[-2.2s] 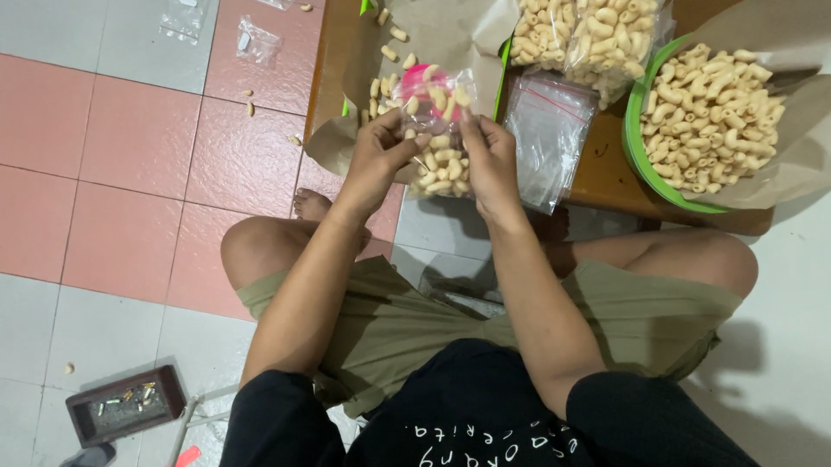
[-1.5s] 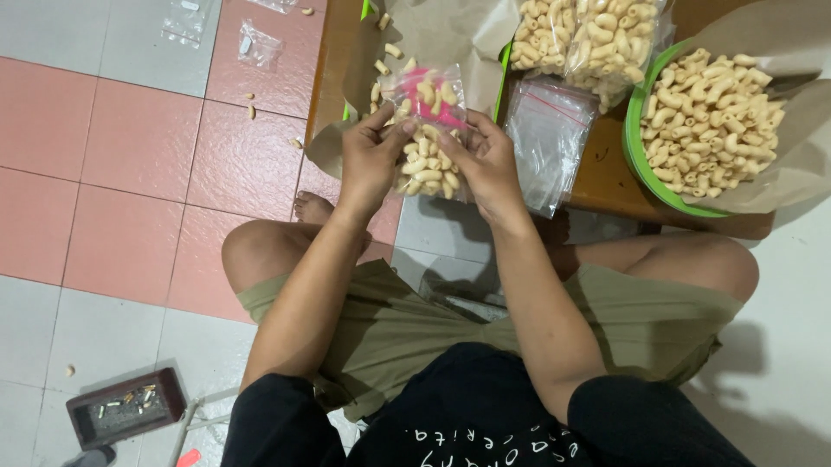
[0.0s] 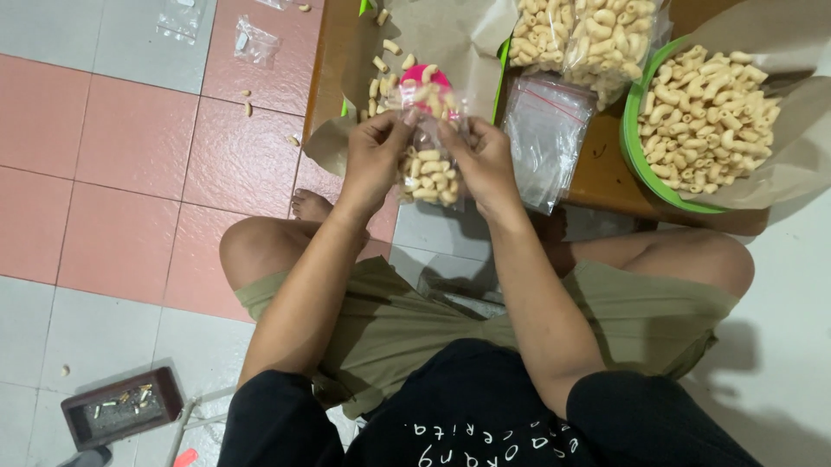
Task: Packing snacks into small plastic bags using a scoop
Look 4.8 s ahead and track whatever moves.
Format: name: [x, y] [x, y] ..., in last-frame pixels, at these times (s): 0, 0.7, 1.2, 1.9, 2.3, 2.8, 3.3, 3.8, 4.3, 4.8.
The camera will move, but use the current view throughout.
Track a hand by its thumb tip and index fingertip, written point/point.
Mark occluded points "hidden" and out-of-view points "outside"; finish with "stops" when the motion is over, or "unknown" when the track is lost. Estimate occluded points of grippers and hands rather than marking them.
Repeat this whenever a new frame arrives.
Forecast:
clear zip bag filled with snacks: [431, 150] [439, 163] [445, 161] [444, 152] [442, 151] [439, 154] [434, 157] [437, 160] [436, 166] [434, 158]
left hand: [423, 106]/[428, 129] [426, 111]/[434, 111] [429, 122]/[439, 125] [406, 116]/[409, 116] [405, 117]/[409, 120] [416, 124]/[412, 123] [420, 131]/[413, 125] [424, 130]/[419, 126] [433, 135]/[430, 126] [429, 130]/[424, 118]
right hand: [437, 120]/[443, 126] [453, 112]/[450, 121] [482, 102]/[471, 113] [494, 98]/[489, 109] [493, 101]/[484, 109] [480, 109]/[476, 120] [458, 113]/[460, 115] [447, 124]/[450, 122] [440, 127]/[446, 124] [471, 114]/[468, 126]

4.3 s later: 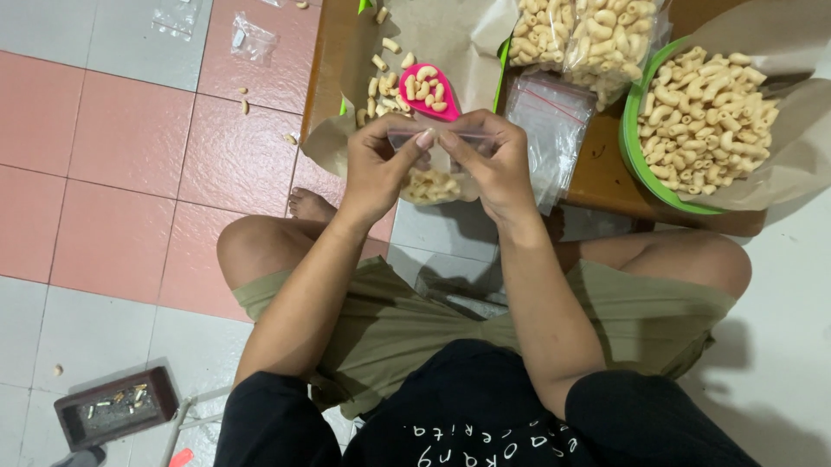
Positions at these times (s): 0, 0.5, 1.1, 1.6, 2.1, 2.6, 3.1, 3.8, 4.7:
clear zip bag filled with snacks: [435, 166] [434, 159] [433, 162] [433, 162] [436, 166] [433, 161] [434, 169] [428, 166] [423, 129]
left hand: [433, 135]/[429, 126] [429, 130]/[423, 118] [425, 134]/[421, 126] [424, 130]/[420, 127] [437, 141]/[431, 137] [421, 133]/[410, 139] [440, 145]/[431, 142] [429, 135]/[424, 133] [397, 121]/[389, 87]
right hand: [440, 127]/[445, 124] [471, 114]/[467, 126] [459, 121]/[458, 130] [447, 129]/[450, 131] [435, 132]/[441, 135] [469, 118]/[468, 129] [461, 119]/[456, 132] [443, 131]/[441, 133] [426, 159]/[435, 129]

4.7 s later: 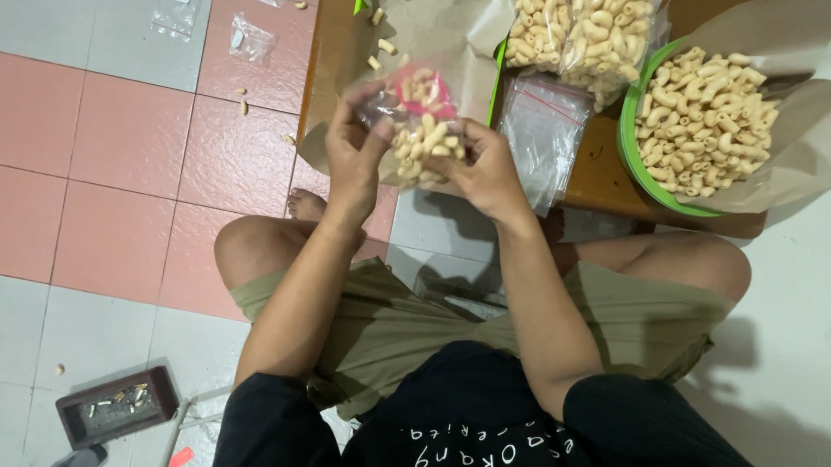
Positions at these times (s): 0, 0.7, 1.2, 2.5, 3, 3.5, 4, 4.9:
clear zip bag filled with snacks: [418, 132] [424, 100] [461, 84] [626, 35] stops
round green paper-lined bowl of snacks: [709, 123] [709, 123] [709, 123] [709, 123] [709, 123] [718, 134] [714, 138] [576, 86]
left hand: [390, 125]/[382, 90] [434, 145]/[416, 101] [428, 150]/[414, 92] [473, 121]/[469, 112] [560, 175]/[556, 146] [630, 146]/[614, 110] [638, 144]/[630, 109] [480, 175]/[436, 121]
right hand: [421, 162]/[431, 132] [442, 141]/[444, 130] [479, 118]/[495, 84] [557, 154]/[567, 129] [722, 171]/[756, 154] [777, 152]/[785, 185] [770, 186]/[777, 196] [686, 139]/[712, 119]

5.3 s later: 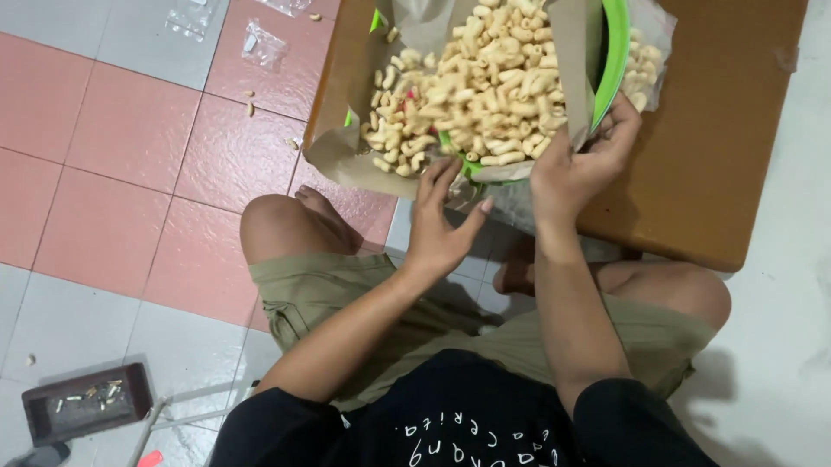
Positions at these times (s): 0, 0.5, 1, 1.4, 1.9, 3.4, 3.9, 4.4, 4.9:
round green paper-lined bowl of snacks: [532, 78] [505, 73] [518, 75] [519, 74] [528, 70] [545, 69] [711, 112] [670, 164] [674, 164]
left hand: [491, 202]/[462, 158] [476, 193]/[453, 153] [489, 195]/[468, 155] [489, 195]/[468, 158] [491, 195]/[468, 155] [482, 198]/[471, 156] [504, 212]/[499, 158] [534, 217]/[541, 190] [536, 213]/[540, 190]
right hand: [574, 121]/[608, 93] [547, 110]/[565, 74] [549, 106]/[578, 73] [545, 106]/[573, 70] [549, 104]/[580, 72] [651, 93]/[681, 73] [783, 201]/[759, 182] [713, 219]/[724, 221] [744, 232]/[767, 229]

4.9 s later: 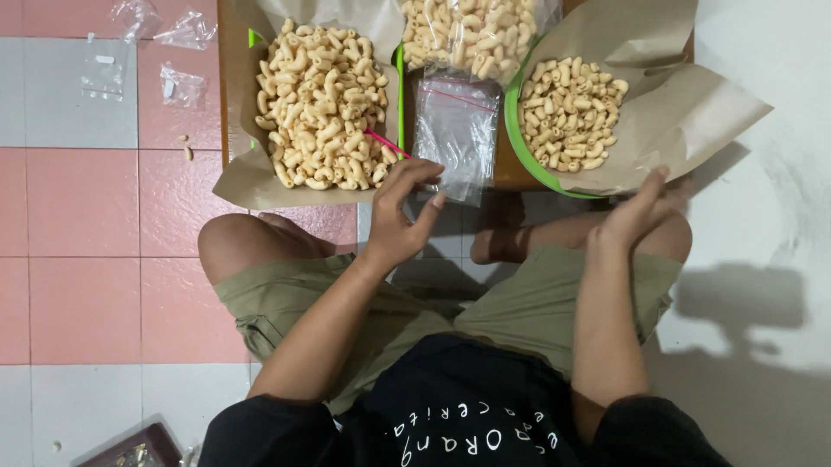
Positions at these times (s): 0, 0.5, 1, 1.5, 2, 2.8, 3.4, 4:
empty clear zip bag: [457, 130] [457, 130] [450, 128] [445, 136] [429, 161] [351, 156] [322, 141] [318, 133]
empty clear zip bag: hidden hidden hidden [444, 136] [428, 164] [428, 138] stops
left hand: [442, 194]/[444, 169] [390, 162]/[391, 150] [381, 162]/[385, 150] [385, 165]/[390, 153] [415, 176]/[375, 129] [352, 161]/[359, 164] [338, 156]/[341, 165] [342, 168]/[339, 172]
right hand: [665, 170]/[689, 161] [434, 186]/[437, 152] [446, 178]/[442, 172] [463, 144]/[473, 132] [465, 126]/[453, 117] [472, 85]/[465, 110] [347, 177]/[357, 167] [345, 189]/[344, 166]

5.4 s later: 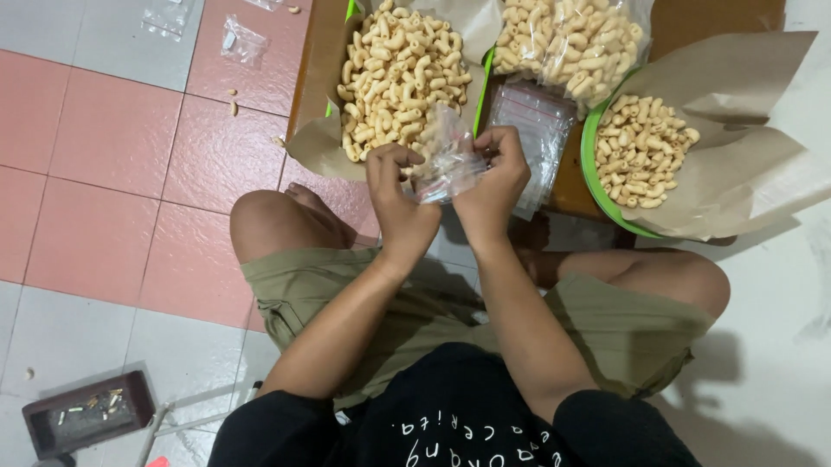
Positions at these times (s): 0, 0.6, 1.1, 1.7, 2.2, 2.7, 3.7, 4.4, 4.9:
empty clear zip bag: [448, 160] [424, 145] [438, 150] [438, 143] [426, 135] [413, 138] [417, 134] [402, 140] [384, 149]
left hand: [420, 182]/[418, 169] [394, 177]/[392, 160] [428, 159]/[426, 158] [419, 157]/[424, 139] [397, 98]/[393, 90] [387, 112]/[390, 101] [439, 169]/[416, 86] [430, 157]/[410, 94] [408, 159]/[397, 105]
right hand: [476, 135]/[481, 145] [439, 163]/[445, 129] [462, 145]/[454, 130] [450, 125]/[454, 121] [413, 156]/[409, 135] [424, 165]/[429, 162] [417, 172]/[434, 170] [396, 181]/[408, 155] [393, 169]/[383, 149]

